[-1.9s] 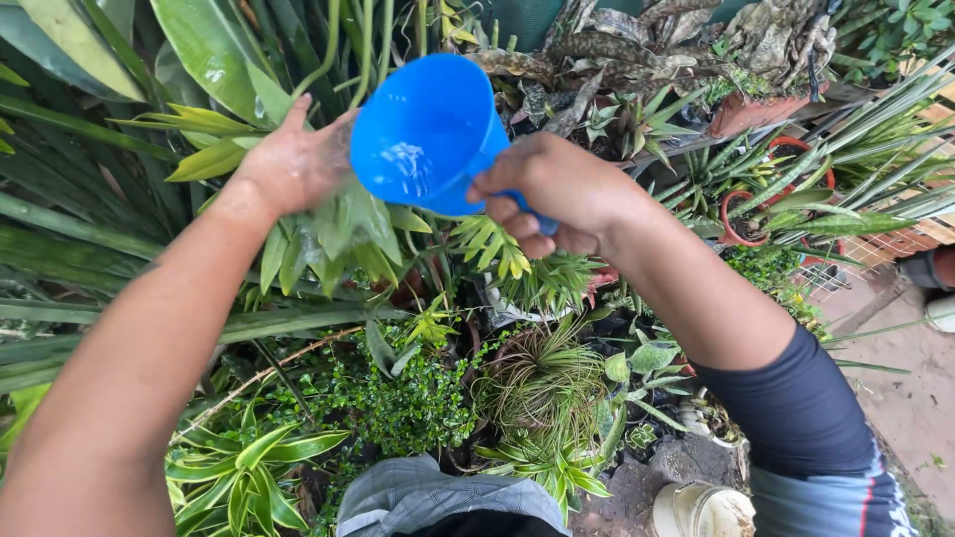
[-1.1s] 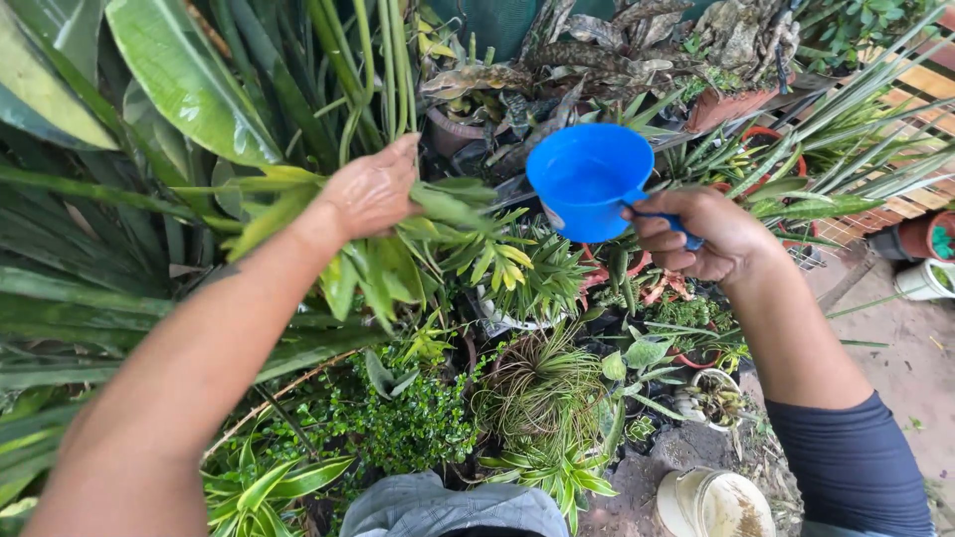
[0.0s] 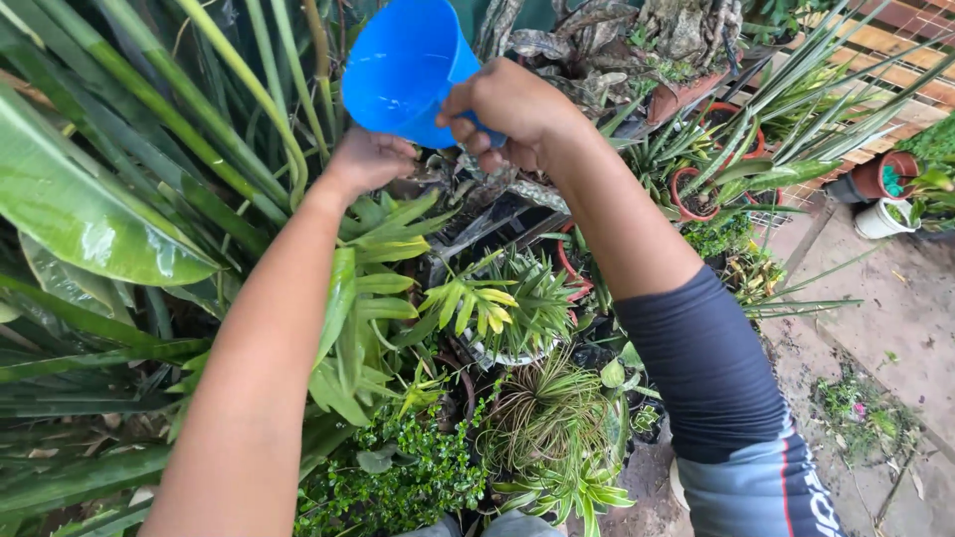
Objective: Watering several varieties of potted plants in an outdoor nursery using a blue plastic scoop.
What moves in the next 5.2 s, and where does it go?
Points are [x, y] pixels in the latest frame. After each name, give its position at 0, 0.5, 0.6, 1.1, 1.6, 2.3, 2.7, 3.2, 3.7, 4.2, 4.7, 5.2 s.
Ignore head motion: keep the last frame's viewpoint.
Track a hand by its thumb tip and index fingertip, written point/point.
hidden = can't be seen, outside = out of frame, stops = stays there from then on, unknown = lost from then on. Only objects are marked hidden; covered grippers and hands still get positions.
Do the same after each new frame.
blue plastic scoop: [410, 75] [496, 133] [520, 145] [403, 95] [431, 150] [640, 195] [718, 176] [776, 258] [744, 318] [707, 350] [659, 356] [605, 304]
left hand: [410, 173]/[412, 155] [370, 115]/[374, 117] [372, 114]/[375, 114] [369, 132]/[379, 138] [407, 164]/[410, 153] [530, 232]/[529, 211] [564, 196]/[567, 186] [568, 268]/[572, 262] [583, 312]/[587, 314] [559, 347]/[567, 344] [529, 337]/[529, 338] [382, 307]/[376, 291]
right hand: [445, 105]/[442, 126] [534, 155]/[530, 173] [552, 166]/[552, 186] [442, 131]/[443, 152] [484, 190]/[483, 212] [671, 262]/[665, 275] [769, 229]/[747, 241] [797, 306]/[789, 314] [777, 363]/[769, 371] [745, 395]/[739, 401] [691, 397]/[691, 402] [624, 335]/[619, 349]

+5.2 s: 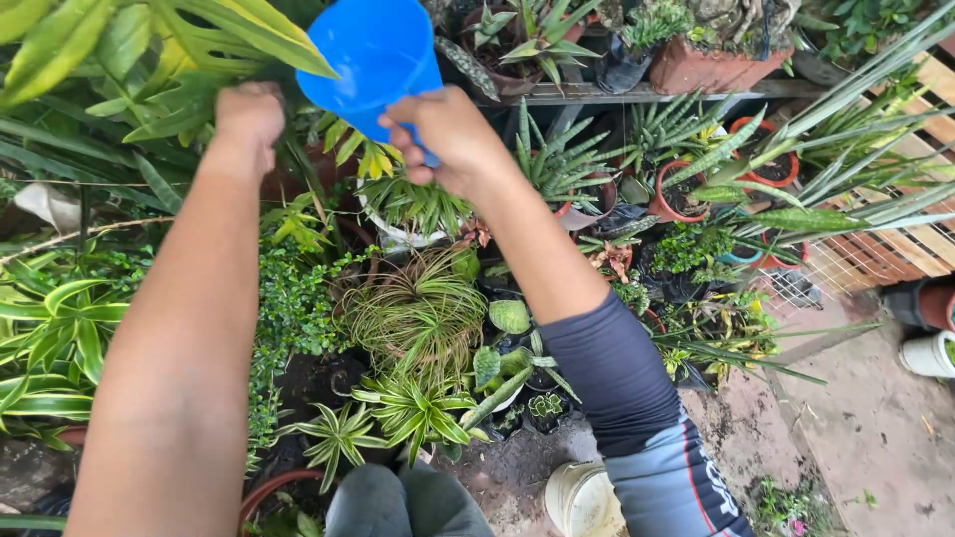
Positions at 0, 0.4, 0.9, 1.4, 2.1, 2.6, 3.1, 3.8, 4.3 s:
blue plastic scoop: [372, 64] [469, 212] [508, 227] [595, 284] [604, 256] [658, 236] [694, 222] [753, 217] [704, 190]
left hand: [281, 98]/[284, 87] [378, 192]/[379, 189] [445, 236]/[453, 238] [469, 234]/[468, 216] [540, 249]/[540, 253] [593, 250]/[596, 251] [612, 222]/[620, 226] [661, 226]/[669, 226] [605, 198]/[614, 195]
right hand: [390, 109]/[387, 125] [491, 245]/[491, 254] [527, 280]/[526, 289] [614, 323]/[603, 327] [617, 302]/[620, 310] [667, 284]/[668, 288] [701, 273]/[700, 278] [747, 266]/[748, 268] [704, 243]/[703, 238]

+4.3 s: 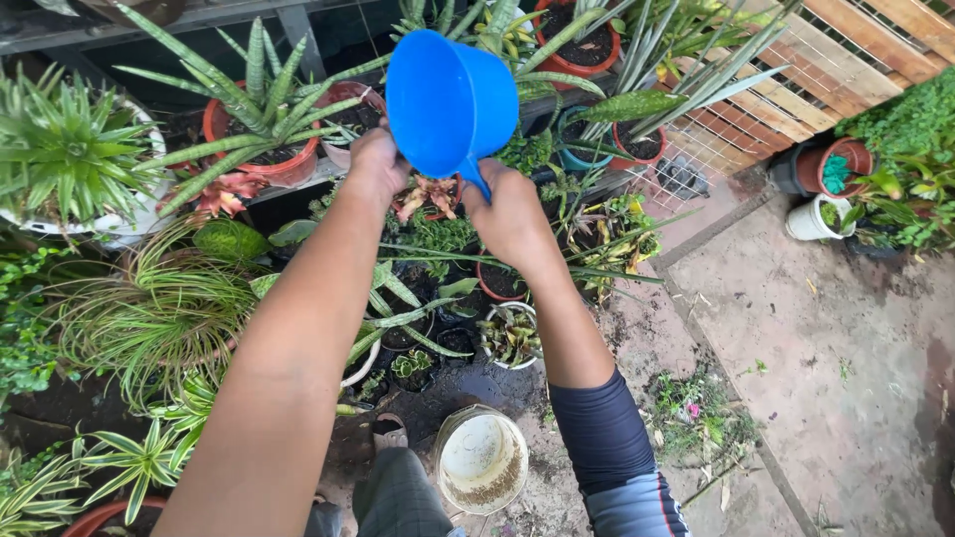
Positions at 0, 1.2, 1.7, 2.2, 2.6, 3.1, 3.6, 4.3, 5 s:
blue plastic scoop: [449, 104] [511, 70] [436, 178] [269, 221] [75, 280] outside outside [309, 323] [563, 311]
left hand: [391, 122]/[403, 117] [461, 103]/[471, 101] [427, 195]/[431, 200] [289, 208]/[312, 200] [118, 227]/[153, 185] outside/[31, 293] [107, 295]/[149, 274] [339, 264]/[370, 255] [513, 297]/[515, 296]
right hand: [467, 187]/[470, 178] [520, 157]/[524, 152] [467, 251]/[468, 245] [325, 299]/[326, 285] [168, 366]/[177, 342] [4, 507]/[26, 472] [70, 487]/[85, 455] [349, 431]/[359, 411] [552, 394]/[557, 374]

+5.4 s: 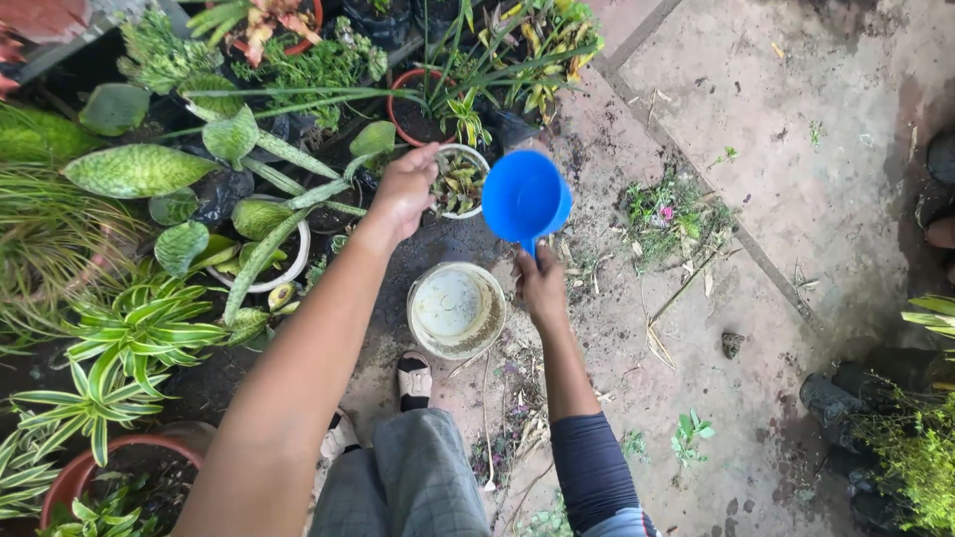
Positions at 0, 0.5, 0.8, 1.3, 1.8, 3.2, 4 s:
blue plastic scoop: [525, 197] [466, 318] [479, 311] [482, 299] [459, 302] [340, 167] outside
dirty white bucket: [455, 310] [455, 310] [463, 314] [469, 304] [470, 299] [398, 296] [398, 296]
left hand: [437, 166]/[440, 147] [378, 256]/[369, 232] [419, 306]/[409, 287] [427, 323]/[428, 279] [425, 325]/[430, 287] outside outside
right hand: [522, 251]/[518, 255] [475, 335]/[474, 343] [480, 329]/[480, 336] [491, 334]/[495, 327] [472, 321]/[474, 335] [375, 244]/[378, 258] outside

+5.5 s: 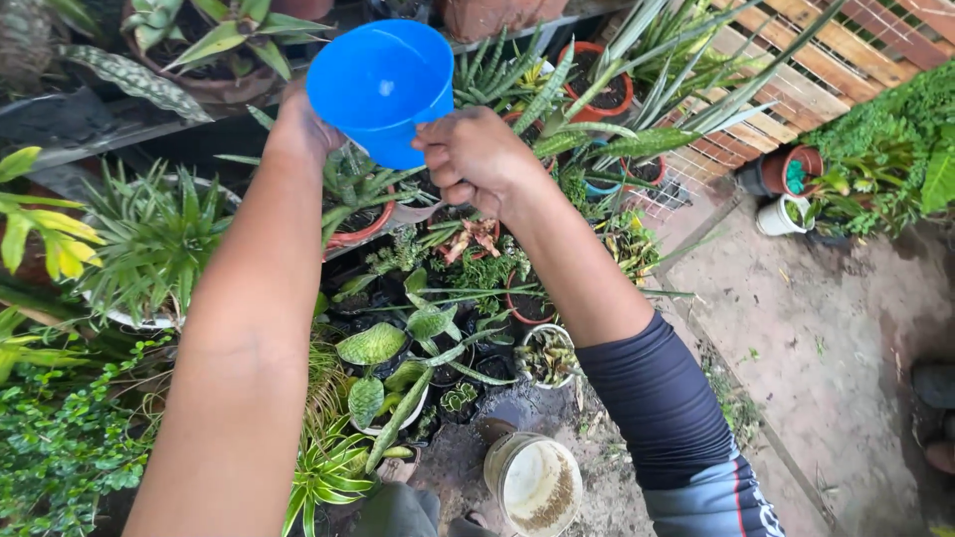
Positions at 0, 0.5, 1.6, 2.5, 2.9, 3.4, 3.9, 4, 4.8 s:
blue plastic scoop: [384, 90] [447, 128] [328, 288] [251, 371] [389, 324] [485, 305] [458, 347] [449, 354] [317, 449]
left hand: [327, 63]/[349, 66] [403, 105]/[421, 109] [290, 234]/[323, 229] [256, 295]/[292, 284] [354, 272]/[386, 269] [426, 279]/[440, 281] [417, 315]/[433, 320] [415, 320]/[438, 323] [266, 408]/[304, 385]
right hand: [421, 127]/[421, 146] [485, 168]/[482, 184] [386, 333]/[385, 340] [330, 403]/[335, 410] [441, 367]/[441, 378] [522, 358]/[519, 370] [496, 395]/[496, 410] [489, 402]/[486, 412] [384, 476]/[391, 486]

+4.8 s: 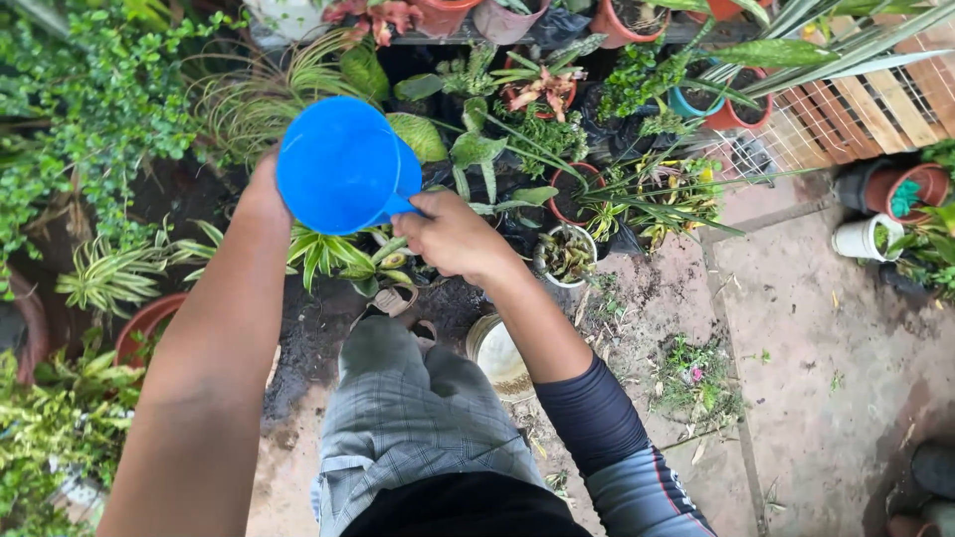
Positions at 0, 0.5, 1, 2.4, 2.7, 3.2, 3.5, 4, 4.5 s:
blue plastic scoop: [345, 166] [251, 215] [62, 240] [39, 352] [22, 355] outside outside [99, 308] [222, 303]
left hand: [309, 139]/[349, 137] [213, 162]/[255, 151] [97, 208]/[133, 187] [129, 312]/[145, 305] [135, 326]/[143, 331] outside outside outside outside
right hand: [396, 221]/[399, 236] [312, 262]/[322, 274] [174, 281]/[185, 294] [138, 375]/[163, 379] [120, 381]/[142, 384] outside outside/[18, 412] [194, 349]/[207, 358] [288, 349]/[293, 359]

